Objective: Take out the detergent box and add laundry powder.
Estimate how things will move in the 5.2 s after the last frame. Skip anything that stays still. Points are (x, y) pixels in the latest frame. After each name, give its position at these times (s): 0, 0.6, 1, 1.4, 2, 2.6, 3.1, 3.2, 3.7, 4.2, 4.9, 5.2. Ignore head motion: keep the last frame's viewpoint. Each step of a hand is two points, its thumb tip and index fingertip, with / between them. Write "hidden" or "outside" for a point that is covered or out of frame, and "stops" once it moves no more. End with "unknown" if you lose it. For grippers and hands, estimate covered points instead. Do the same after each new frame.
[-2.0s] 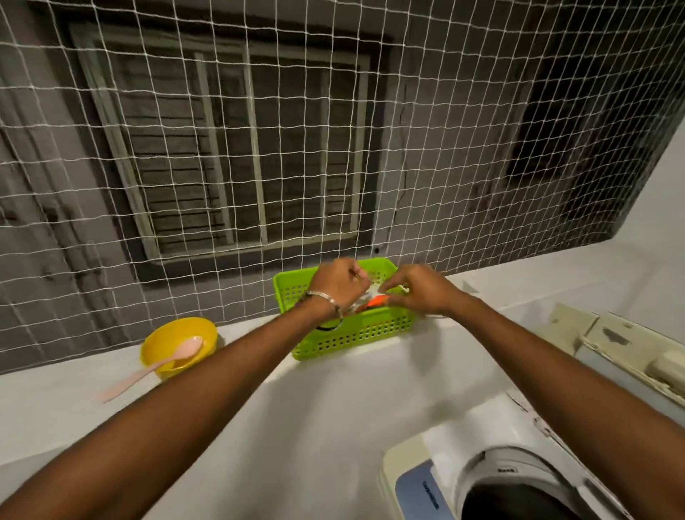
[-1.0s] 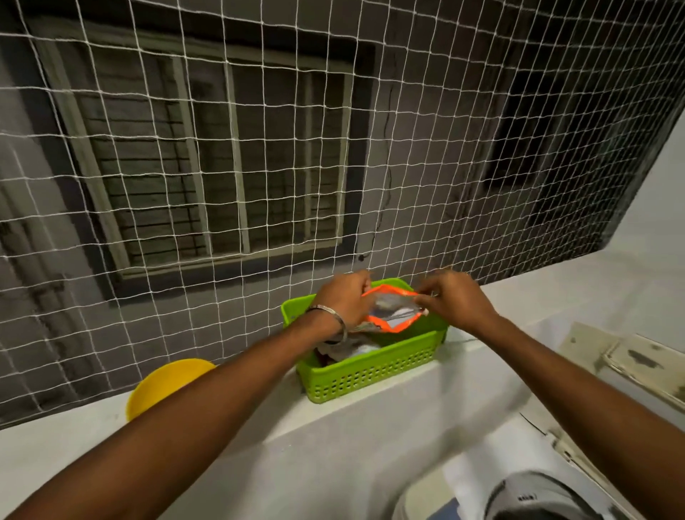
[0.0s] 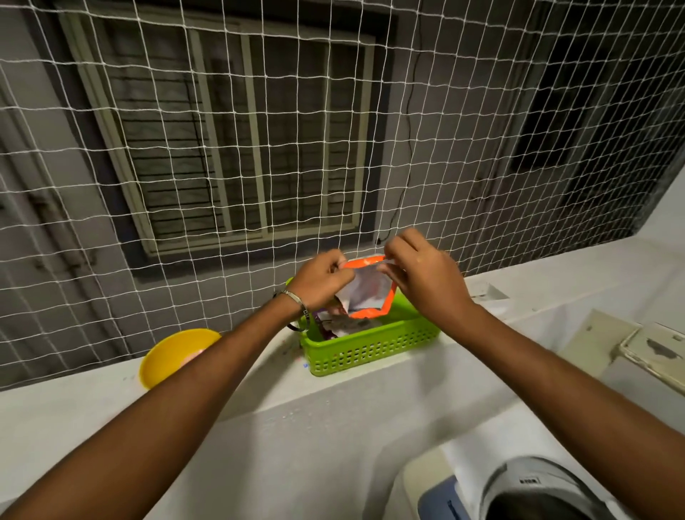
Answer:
left hand: (353, 274)/(343, 275) (343, 283)/(339, 283) (355, 282)/(350, 280) (364, 281)/(357, 278) (363, 285)/(363, 276) (343, 275)/(354, 261) (345, 280)/(357, 268) (346, 279)/(358, 272) (328, 294)/(342, 287) (332, 296)/(347, 298) (339, 288)/(349, 283) (345, 280)/(350, 275)
right hand: (378, 264)/(391, 258) (383, 311)/(374, 306) (371, 301)/(366, 294) (373, 311)/(369, 294) (367, 319)/(365, 304) (373, 295)/(367, 288) (392, 290)/(397, 291) (398, 299)/(399, 293) (387, 307)/(382, 296) (384, 314)/(378, 299) (369, 299)/(365, 306) (399, 292)/(397, 293)

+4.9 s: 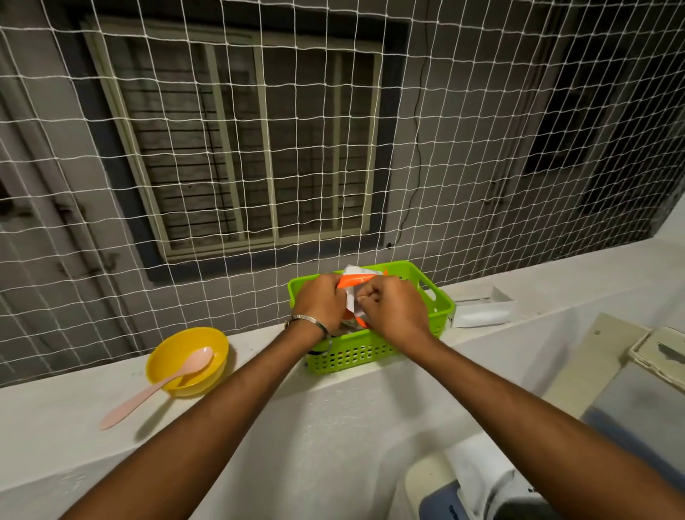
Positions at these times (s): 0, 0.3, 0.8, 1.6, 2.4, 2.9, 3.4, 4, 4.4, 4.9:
orange and white laundry powder packet: (353, 292) (367, 300) (376, 297) (377, 304) stops
small pale lavender spoon: hidden (383, 290) (403, 302) (514, 289) (518, 293) (517, 295) (511, 296) (509, 297) (516, 295) (450, 297)
left hand: (338, 288)/(348, 284) (344, 280)/(349, 275) (360, 270)/(355, 273) (363, 281)/(358, 281) (361, 283)/(359, 284) stops
right hand: (366, 299)/(363, 305) (396, 292)/(394, 293) (448, 292)/(446, 294) (558, 293)/(555, 295) (550, 300)/(549, 297) (551, 301)/(548, 297) (541, 300)/(540, 298) (540, 301)/(540, 299) (551, 307)/(553, 306) (506, 312)/(503, 312)

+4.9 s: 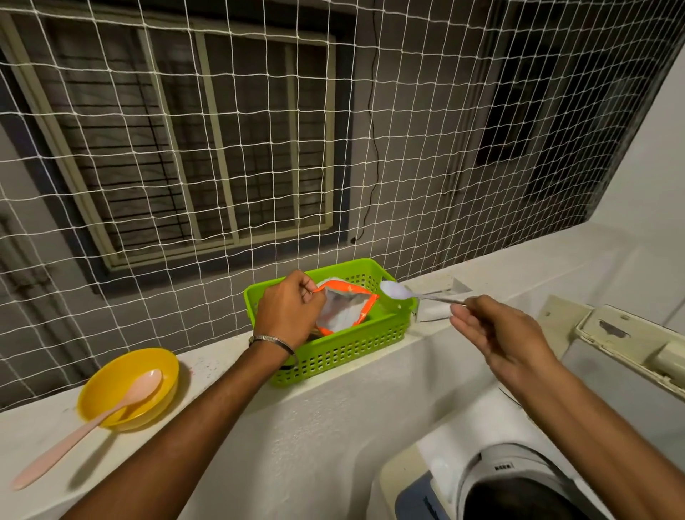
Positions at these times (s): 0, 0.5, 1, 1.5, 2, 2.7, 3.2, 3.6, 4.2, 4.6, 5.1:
orange and white laundry powder packet: (342, 307) (341, 301) (312, 299) (303, 301) (302, 303) (304, 308) (318, 305) stops
small pale lavender spoon: (413, 295) (345, 297) hidden hidden hidden (307, 307) (336, 305) (385, 293) (446, 287) (440, 292) (437, 294)
left hand: (320, 290)/(315, 295) (316, 279)/(314, 286) (289, 288)/(287, 290) (278, 283)/(277, 290) (282, 284)/(279, 293) (284, 286)/(282, 292) (289, 285)/(287, 288) (293, 283)/(288, 290) (300, 287)/(290, 289) (302, 289)/(289, 284) (301, 292)/(289, 281)
right hand: (467, 306)/(465, 307) (379, 286)/(378, 284) (325, 294)/(329, 291) (317, 298)/(316, 295) (309, 306)/(304, 305) (313, 307)/(311, 315) (376, 289)/(372, 291) (430, 282)/(424, 284) (480, 290)/(478, 291) (469, 297)/(468, 294) (466, 300)/(463, 296)

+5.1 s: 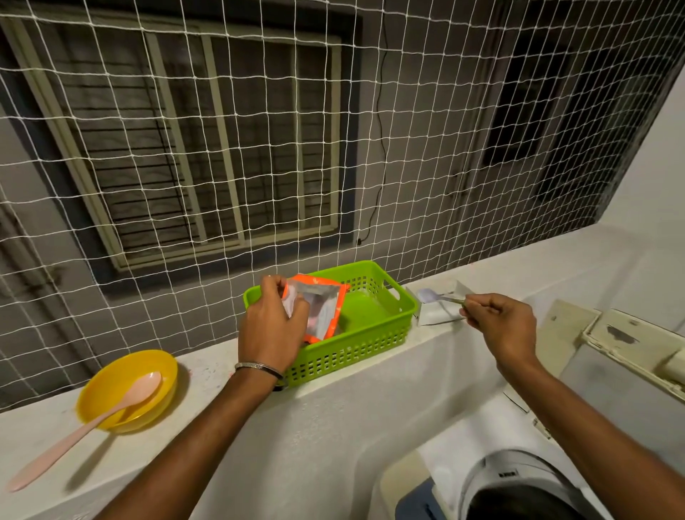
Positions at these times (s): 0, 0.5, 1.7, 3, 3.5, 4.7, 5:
orange and white laundry powder packet: (318, 307) (318, 307) (319, 306) (318, 307) (321, 307) (307, 288) (314, 300)
small pale lavender spoon: (439, 297) (438, 299) (433, 301) (435, 299) (385, 290) (325, 286) (319, 292)
left hand: (299, 295)/(287, 284) (301, 295)/(287, 285) (299, 295)/(288, 287) (297, 296)/(287, 288) (298, 289)/(290, 288) (269, 283)/(276, 282) (275, 290)/(281, 289)
right hand: (467, 303)/(465, 300) (465, 307)/(464, 301) (455, 321)/(456, 324) (457, 318)/(456, 318) (424, 306)/(422, 307) (349, 294)/(353, 306) (339, 301)/(348, 308)

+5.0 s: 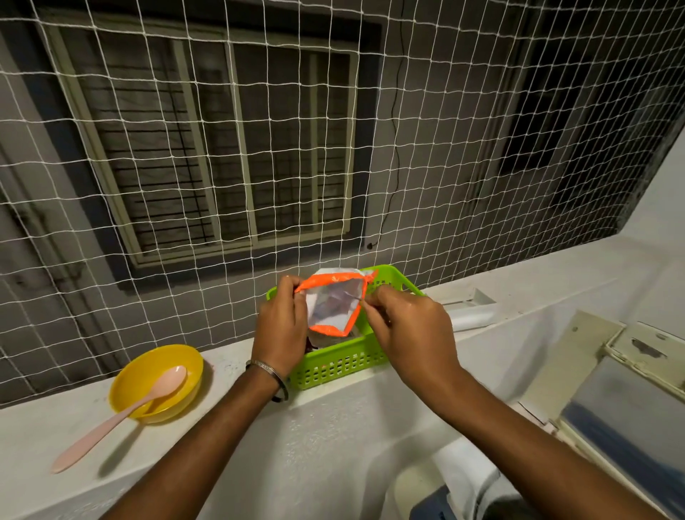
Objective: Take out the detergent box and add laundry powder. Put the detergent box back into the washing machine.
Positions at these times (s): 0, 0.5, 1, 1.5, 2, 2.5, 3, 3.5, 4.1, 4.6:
orange and white laundry powder packet: (334, 301) (340, 307) (352, 314) (342, 319) (342, 319) (342, 319) (342, 319) (342, 319) hidden hidden
white detergent box: (469, 311) (469, 311) (469, 311) (469, 311) (474, 315) (473, 316) (529, 357) (590, 468) outside outside
left hand: (299, 290)/(305, 289) (326, 297)/(328, 290) (361, 300)/(350, 290) (456, 326)/(445, 341) (489, 343)/(447, 314) (469, 333)/(451, 321) (504, 355)/(495, 351) (541, 445)/(541, 446) outside outside
right hand: (365, 303)/(373, 310) (357, 325)/(360, 323) (375, 325)/(365, 319) (467, 357)/(463, 364) (493, 318)/(509, 294) (494, 319)/(493, 308) (560, 363)/(562, 366) (608, 511)/(615, 517) outside outside

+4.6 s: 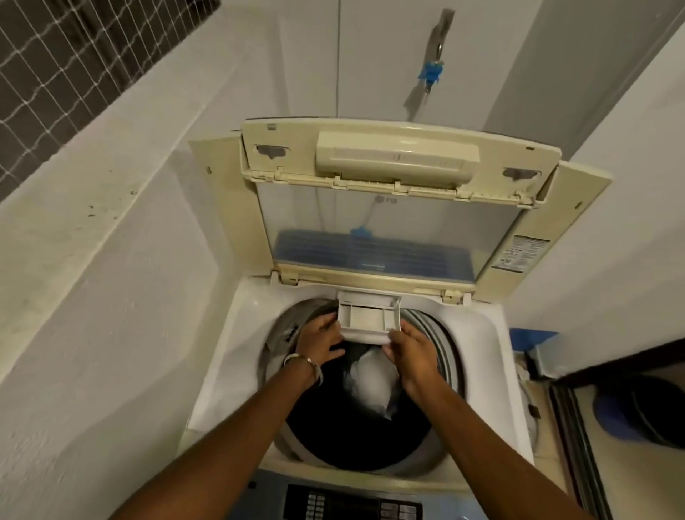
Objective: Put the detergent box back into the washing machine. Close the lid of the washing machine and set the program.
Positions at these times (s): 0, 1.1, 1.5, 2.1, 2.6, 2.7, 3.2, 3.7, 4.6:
white detergent box: (368, 318) (365, 311) (364, 310) (367, 306) (368, 303) stops
left hand: (340, 325)/(337, 318) (337, 303)/(339, 306) (338, 302)/(341, 305) (340, 304)/(339, 303) (340, 314)/(347, 313) (342, 314)/(348, 313) (349, 303)/(353, 300) (350, 306)/(353, 302) (348, 284)/(355, 293)
right hand: (387, 333)/(389, 323) (388, 319)/(388, 313) (386, 315)/(388, 311) (385, 313)/(392, 307) (380, 325)/(379, 317) (380, 327)/(379, 319) (378, 311)/(376, 304) (379, 314)/(381, 304) (384, 304)/(376, 301)

